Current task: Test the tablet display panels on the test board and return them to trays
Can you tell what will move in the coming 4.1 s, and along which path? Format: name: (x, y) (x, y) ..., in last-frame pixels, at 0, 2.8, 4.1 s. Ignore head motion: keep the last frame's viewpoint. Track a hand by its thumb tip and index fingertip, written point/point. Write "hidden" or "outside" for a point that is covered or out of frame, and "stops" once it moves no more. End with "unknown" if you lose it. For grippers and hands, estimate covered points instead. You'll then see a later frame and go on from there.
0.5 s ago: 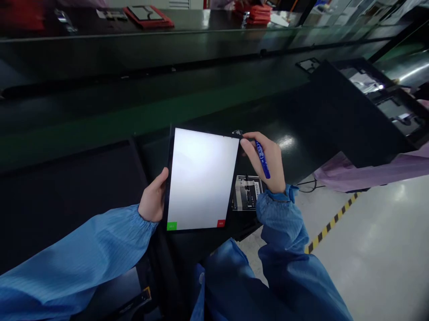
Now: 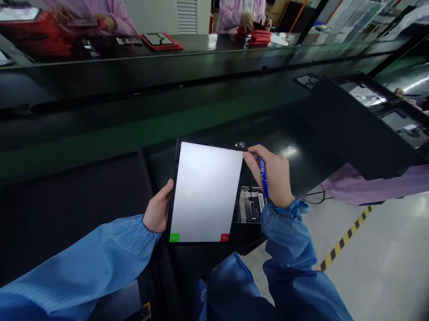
tablet display panel: (206, 193) (200, 203) (195, 194)
blue pen: (263, 177) (255, 155) (262, 206)
left hand: (174, 180)/(190, 180) (184, 177)/(200, 181) (170, 179)/(182, 177)
right hand: (245, 153)/(249, 159) (250, 143)/(239, 147) (255, 194)/(250, 192)

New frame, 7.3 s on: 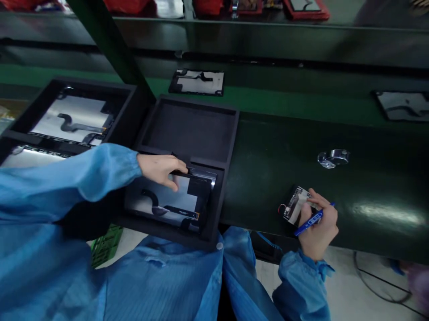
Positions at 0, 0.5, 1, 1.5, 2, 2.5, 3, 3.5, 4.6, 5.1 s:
tablet display panel: (170, 196) (257, 163) (264, 164) (265, 168) (261, 166) (260, 166) (267, 164) (270, 167) (269, 166) (258, 165)
blue pen: (313, 220) (316, 224) (314, 228) (325, 229) (284, 205) (294, 203) (307, 188) (332, 211) (340, 222) (321, 228)
small test circuit board: (297, 207) (301, 210) (300, 212) (310, 211) (310, 210) (310, 210) (310, 210) (310, 210) (312, 212) (305, 214)
left hand: (179, 193)/(186, 182) (279, 145)/(270, 152) (280, 196)/(274, 190) (267, 158)/(274, 151) (256, 163)/(262, 155) (255, 164)/(262, 156) (270, 168)/(269, 166) (278, 186)/(270, 183) (299, 193)/(299, 187) (288, 200)/(286, 199)
right hand: (306, 204)/(307, 201) (312, 208)/(313, 203) (316, 209)/(316, 206) (313, 201)/(309, 194) (258, 182)/(265, 196) (269, 180)/(275, 193) (288, 165)/(297, 156) (311, 174)/(302, 168) (317, 200)/(325, 194) (311, 205)/(309, 202)

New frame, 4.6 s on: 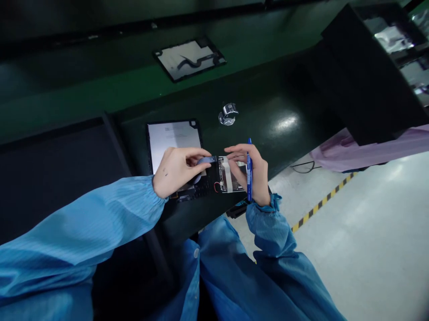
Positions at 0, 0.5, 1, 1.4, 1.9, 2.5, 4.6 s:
tablet display panel: (176, 156) (177, 156) (177, 155) (178, 155) (182, 157) (185, 151) (206, 156)
blue pen: (249, 170) (247, 179) (246, 178) (244, 178) (244, 179) (243, 170) (250, 153)
left hand: (213, 165)/(212, 159) (215, 172)/(215, 171) (215, 174)/(214, 173) (216, 172)/(215, 174) (220, 174)/(216, 175) (222, 168)/(216, 170) (159, 136)/(184, 139)
right hand: (228, 162)/(229, 153) (232, 165)/(229, 163) (233, 165)/(229, 164) (231, 166)/(229, 164) (227, 170)/(230, 164) (221, 166)/(229, 158) (224, 144)/(227, 128)

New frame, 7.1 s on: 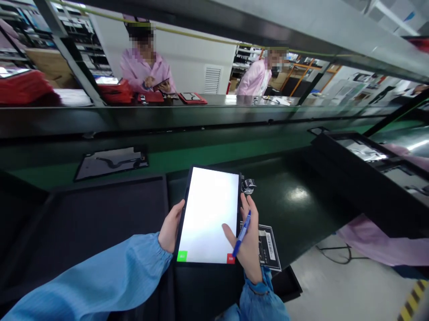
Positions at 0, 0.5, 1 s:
tablet display panel: (209, 216) (213, 229) (218, 221)
blue pen: (242, 234) (274, 208) (251, 217)
left hand: (188, 202)/(203, 202) (196, 209)/(207, 210) (191, 203)/(208, 204)
right hand: (229, 222)/(251, 199) (257, 187)/(255, 195) (239, 209)/(241, 205)

